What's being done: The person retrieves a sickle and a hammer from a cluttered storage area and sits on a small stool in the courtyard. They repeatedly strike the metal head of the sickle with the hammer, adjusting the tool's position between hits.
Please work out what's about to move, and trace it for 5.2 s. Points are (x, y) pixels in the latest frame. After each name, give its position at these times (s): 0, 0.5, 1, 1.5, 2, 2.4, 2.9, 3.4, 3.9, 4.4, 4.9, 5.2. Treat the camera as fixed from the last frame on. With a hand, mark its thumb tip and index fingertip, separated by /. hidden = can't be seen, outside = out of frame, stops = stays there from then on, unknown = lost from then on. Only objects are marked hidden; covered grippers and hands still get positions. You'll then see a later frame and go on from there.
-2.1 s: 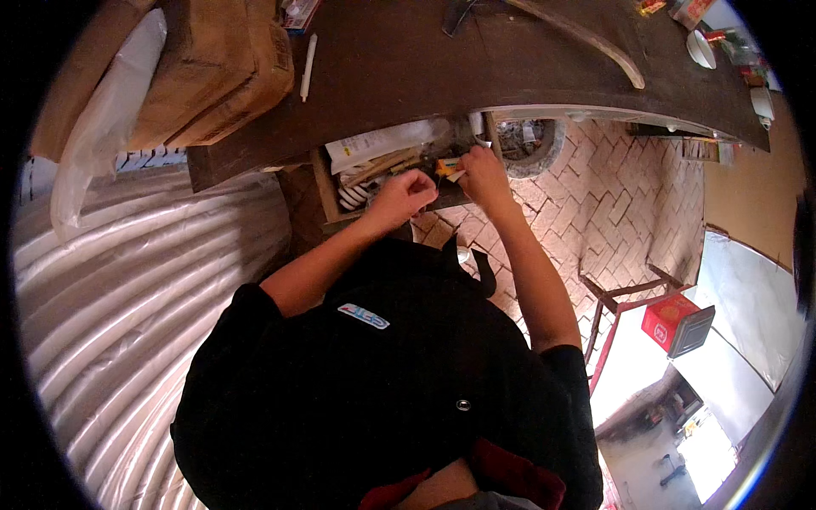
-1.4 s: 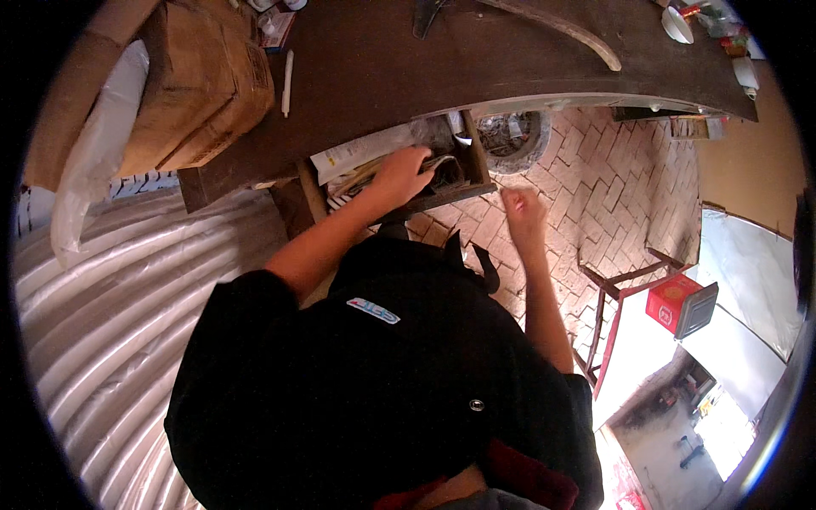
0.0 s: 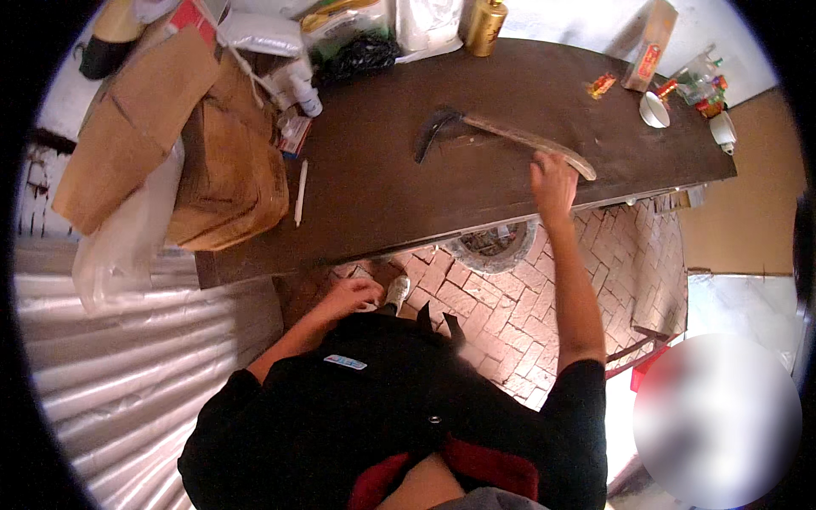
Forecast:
sickle with wooden handle: (507, 133) (488, 161) (587, 337) (593, 473) outside outside outside outside outside outside outside outside
wooden table drawer: (428, 287) (483, 308) (549, 332) hidden hidden hidden hidden hidden hidden hidden hidden hidden
left hand: (377, 292)/(379, 291) (441, 229)/(447, 230) (621, 335)/(607, 342) (590, 480)/(585, 474) outside outside outside outside outside outside outside outside
right hand: (535, 162)/(538, 157) (517, 202)/(526, 197) (562, 391)/(576, 387) outside outside outside outside outside outside outside outside outside

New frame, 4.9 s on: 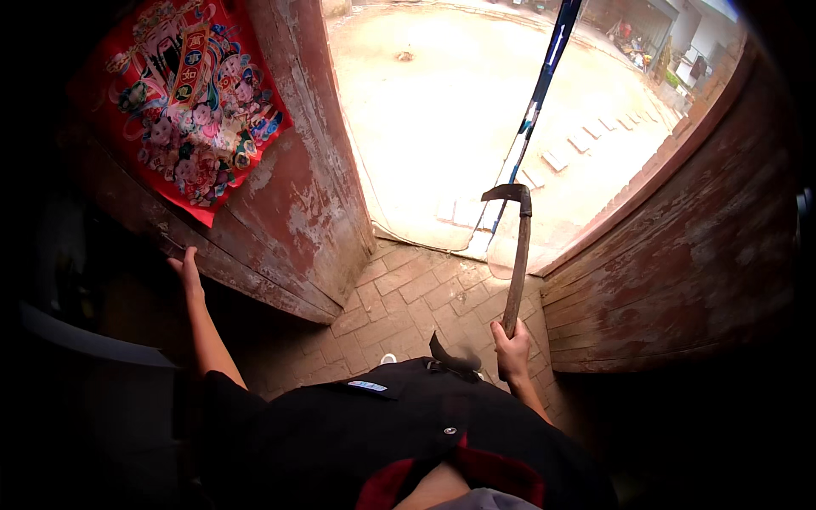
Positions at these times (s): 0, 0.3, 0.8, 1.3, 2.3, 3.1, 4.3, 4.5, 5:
sickle with wooden handle: (520, 265) (500, 261) (462, 296) (423, 260) (511, 106) (608, 69) (547, 58) (518, 52) (453, 48)
wooden door leaf with red poster: (236, 172) (226, 176) (287, 193) (328, 128) (328, 128) (328, 128) hidden hidden hidden
worn red wooden door leaf: (669, 249) (669, 249) (669, 249) (669, 249) (707, 371) (706, 366) hidden hidden hidden
mesh door curtain with blue trim: (529, 121) (529, 121) (529, 121) (529, 121) (465, 70) (636, 97) (601, 99) (313, 195) (313, 195)
left hand: (192, 246)/(178, 242) (219, 259)/(209, 255) (298, 242)/(283, 233) (415, 195)/(443, 214) (498, 61)/(512, 72) (624, 35)/(629, 47) (558, 45)/(561, 58) (526, 43)/(529, 56) (454, 47)/(457, 54)
right hand: (496, 323)/(501, 328) (481, 332)/(493, 332) (439, 374)/(455, 369) (411, 328)/(441, 317) (651, 482)/(649, 478) (624, 269)/(619, 274) (547, 173)/(547, 178) (536, 159)/(535, 164) (527, 125)/(525, 126)

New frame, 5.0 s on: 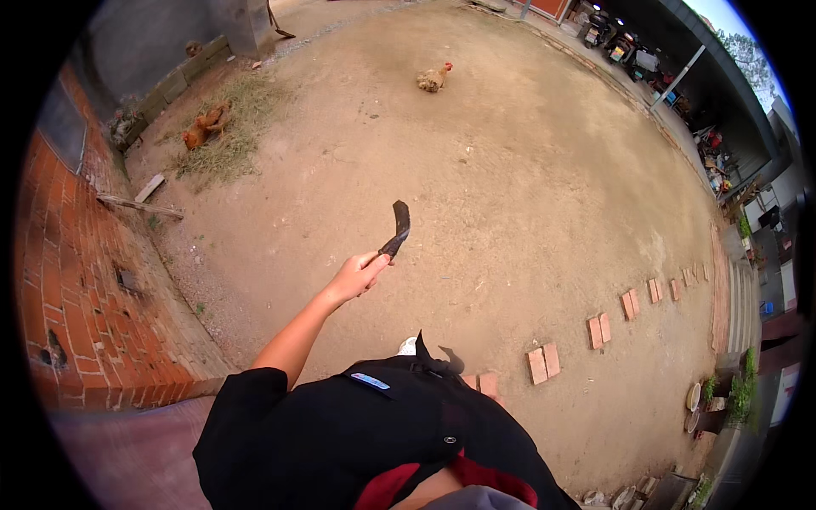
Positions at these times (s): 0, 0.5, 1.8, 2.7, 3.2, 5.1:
sickle with wooden handle: (385, 252) (426, 149) (443, 33) (447, 10) (427, 2) (437, 6)
left hand: (388, 257)/(391, 268) (433, 148)/(429, 160) (447, 32)/(444, 38) (448, 9)/(448, 14) (429, 1)/(428, 5) (440, 5)/(439, 9)
right hand: (481, 396)/(477, 395) (520, 275)/(516, 274) (501, 101)/(497, 102) (491, 47)/(489, 47) (454, 57)/(451, 57) (464, 54)/(461, 55)

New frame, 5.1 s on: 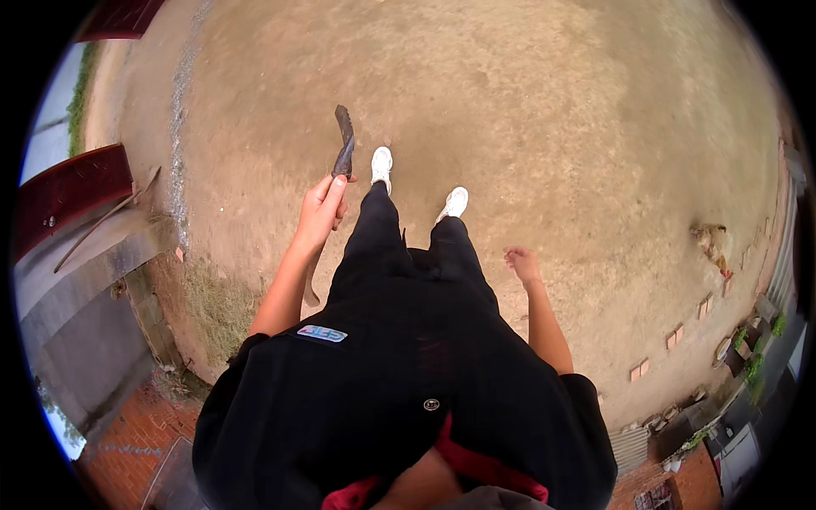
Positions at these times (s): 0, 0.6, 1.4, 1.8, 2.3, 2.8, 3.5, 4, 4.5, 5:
sickle with wooden handle: (337, 185) (295, 90) (412, 77) (426, 89) (435, 51) (372, 16) (401, 19) (428, 60) (492, 111) (584, 96)
left hand: (343, 175)/(356, 180) (304, 78)/(316, 93) (420, 63)/(430, 79) (435, 69)/(442, 84) (445, 41)/(451, 58) (379, 14)/(378, 29) (410, 17)/(407, 34) (439, 60)/(433, 76) (503, 112)/(494, 124) (589, 100)/(578, 109)
right hand: (510, 254)/(504, 252) (454, 247)/(450, 241) (573, 223)/(569, 217) (581, 208)/(576, 205) (566, 225)/(562, 222) (476, 225)/(471, 221) (427, 244)/(427, 238) (419, 264)/(416, 258) (481, 318)/(481, 311) (494, 250)/(492, 245)

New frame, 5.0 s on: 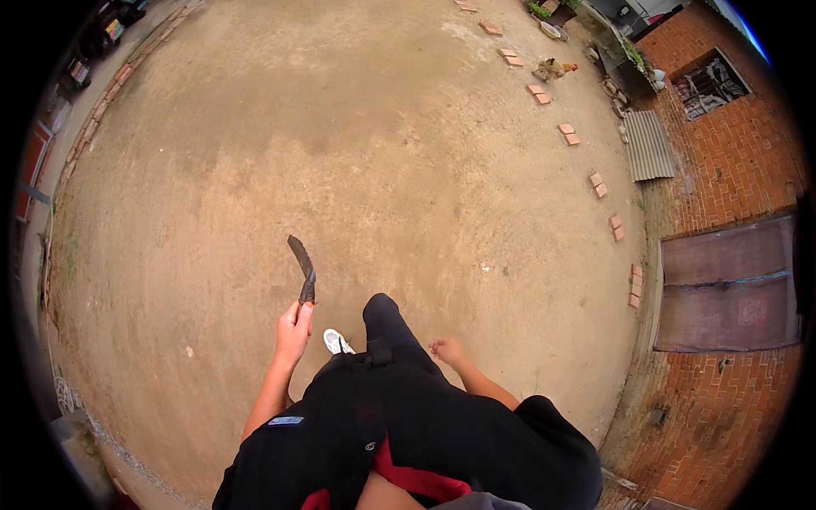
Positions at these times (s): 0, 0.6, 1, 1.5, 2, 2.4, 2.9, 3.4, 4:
sickle with wooden handle: (305, 301) (304, 124) (282, 20) outside outside outside outside outside outside
small metal nail: hidden hidden (330, 20) outside hidden hidden hidden hidden hidden
left hand: (308, 302)/(316, 304) (307, 120)/(314, 134) (287, 7)/(295, 18) outside outside outside outside outside outside
right hand: (436, 345)/(431, 344) (411, 207)/(405, 208) (334, 22)/(336, 20) outside outside outside outside outside outside

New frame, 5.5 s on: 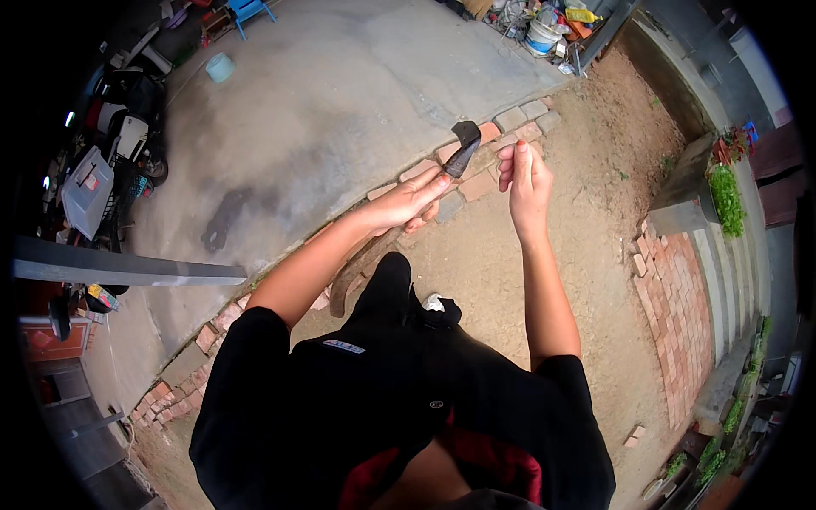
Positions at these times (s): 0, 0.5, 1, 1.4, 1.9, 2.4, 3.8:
sickle with wooden handle: (414, 204) (403, 25) outside outside outside stops
small metal nail: hidden (437, 3) outside outside outside outside hidden
left hand: (450, 177)/(457, 179) (417, 3)/(426, 14) outside outside outside stops
right hand: (515, 145)/(501, 168) (443, 5)/(448, 4) outside outside outside outside outside

